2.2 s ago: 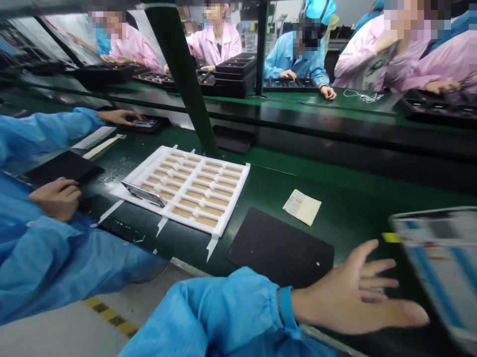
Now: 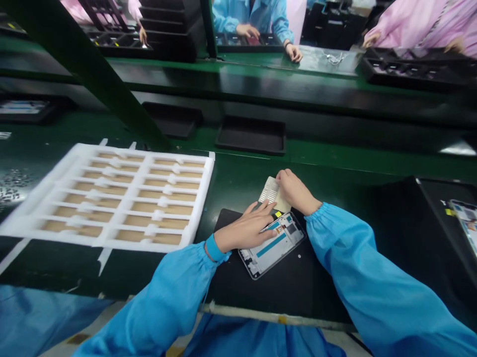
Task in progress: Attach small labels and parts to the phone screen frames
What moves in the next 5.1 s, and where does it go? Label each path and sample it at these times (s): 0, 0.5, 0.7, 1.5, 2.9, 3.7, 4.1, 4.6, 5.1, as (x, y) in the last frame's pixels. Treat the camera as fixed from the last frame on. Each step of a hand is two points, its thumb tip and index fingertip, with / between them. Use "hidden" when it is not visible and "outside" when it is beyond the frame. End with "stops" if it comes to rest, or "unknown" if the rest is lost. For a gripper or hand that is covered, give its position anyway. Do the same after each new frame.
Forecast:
phone screen frame with blue strips: (272, 245) (274, 250) (273, 253) (299, 261) (267, 235) (265, 238) (273, 263) (260, 279) (254, 280)
left hand: (279, 235)/(273, 231) (280, 236)/(275, 232) (278, 239)/(272, 237) (281, 252)/(286, 247) (276, 216)/(276, 220) (275, 217)/(275, 220) (271, 256)/(275, 250) (265, 266)/(268, 260) (264, 269)/(266, 264)
right hand: (279, 182)/(276, 183) (288, 170)/(287, 173) (300, 190)/(304, 188) (302, 252)/(310, 251) (271, 183)/(267, 187) (286, 170)/(287, 173) (291, 244)/(290, 233) (281, 273)/(274, 266) (277, 279)/(269, 262)

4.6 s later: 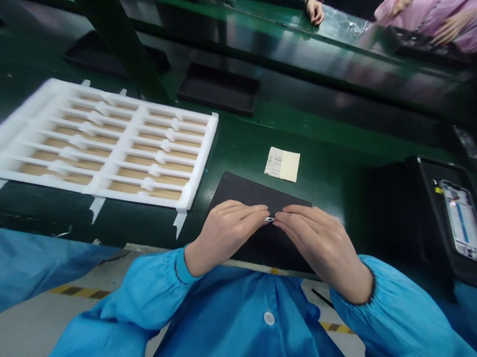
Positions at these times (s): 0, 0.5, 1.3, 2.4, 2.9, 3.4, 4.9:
phone screen frame with blue strips: (268, 219) (262, 220) (270, 219) outside (11, 175) outside hidden
phone screen frame with blue strips: (461, 219) (461, 219) (461, 219) hidden hidden (363, 196) (263, 204)
left hand: (266, 220)/(269, 215) (265, 222)/(268, 218) (266, 220)/(270, 219) outside outside (190, 194)/(192, 147) (283, 197)/(274, 196)

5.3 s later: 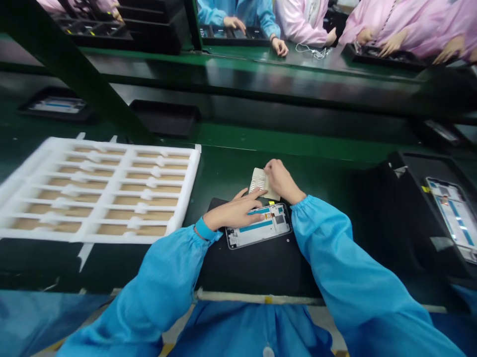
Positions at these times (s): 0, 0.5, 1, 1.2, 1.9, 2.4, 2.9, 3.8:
phone screen frame with blue strips: (258, 225) (273, 235) (289, 238) (289, 239) (285, 238) (252, 223) (250, 225) (236, 251)
left hand: (268, 219)/(260, 219) (265, 231)/(263, 236) (277, 240)/(283, 237) (276, 238)/(281, 234) (270, 244)/(284, 240) (261, 209)/(265, 209) (261, 211)/(266, 212) (241, 244)/(246, 239)
right hand: (269, 168)/(265, 170) (295, 222)/(295, 217) (294, 239)/(295, 239) (301, 239)/(299, 237) (301, 246)/(292, 240) (256, 175)/(253, 179) (270, 161)/(269, 165) (262, 246)/(251, 247)

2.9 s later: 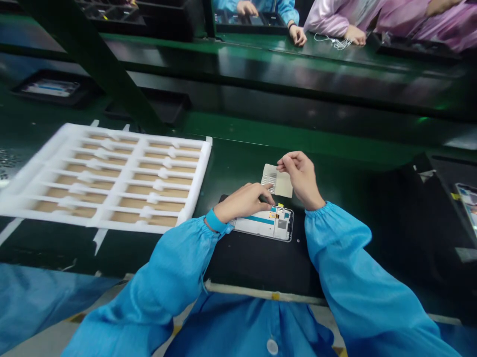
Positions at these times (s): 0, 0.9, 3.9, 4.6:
phone screen frame with blue strips: (262, 221) (252, 250) outside outside
phone screen frame with blue strips: (470, 208) (470, 208) outside (277, 234)
black plastic tray with tape scraps: (456, 208) (456, 208) (456, 208) outside
left hand: (271, 207)/(276, 209) (252, 240)/(257, 235) (354, 292)/(366, 270) (275, 226)/(277, 219)
right hand: (283, 157)/(282, 161) (276, 244)/(264, 244) outside (465, 235)/outside

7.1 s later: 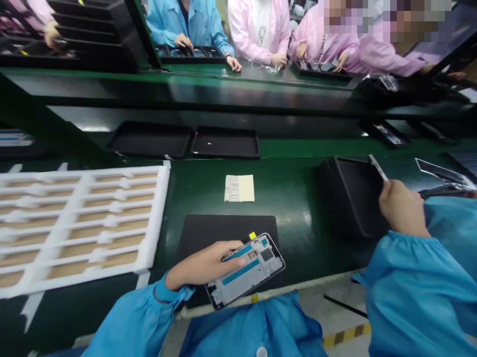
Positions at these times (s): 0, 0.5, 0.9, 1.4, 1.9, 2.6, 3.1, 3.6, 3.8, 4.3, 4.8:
phone screen frame with blue strips: (244, 271) (221, 257) (232, 254) (237, 252) (236, 230) (235, 226) (236, 227) (237, 232) (226, 232) (231, 233) (232, 228)
phone screen frame with blue strips: (381, 173) (273, 201) (288, 200) stops
black plastic tray: (365, 195) (365, 195) (365, 195) (332, 122) (266, 141) stops
left hand: (248, 261)/(249, 259) (222, 247)/(234, 237) (231, 242)/(241, 233) (235, 244)/(243, 239) (236, 222)/(243, 217) (240, 219)/(239, 219) (241, 221)/(239, 222) (240, 227)/(240, 221) (221, 236)/(223, 237) (235, 241)/(239, 236) (230, 230)/(234, 228)
right hand: (383, 182)/(375, 187) (284, 216)/(278, 206) (306, 210)/(302, 204) (323, 157)/(322, 149) (258, 158)/(253, 158) (237, 178)/(235, 182) (238, 176)/(238, 179) (248, 171)/(249, 173) (254, 215)/(253, 214) (243, 234)/(250, 228) (252, 225)/(252, 226)

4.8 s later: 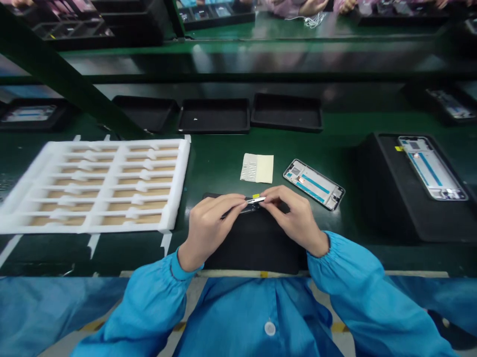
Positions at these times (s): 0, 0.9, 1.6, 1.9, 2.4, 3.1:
phone screen frame with blue strips: (244, 203) (248, 205) (239, 207) (240, 208) (241, 218) (232, 225)
left hand: (242, 205)/(246, 204) (239, 215)/(250, 208) (247, 193)/(252, 194) (247, 193)/(252, 193) (237, 225)/(242, 217) (229, 229)/(233, 224)
right hand: (266, 203)/(265, 204) (270, 208)/(253, 208) (248, 165)/(244, 166) (255, 144)/(255, 148) (253, 218)/(242, 216) (246, 227)/(236, 234)

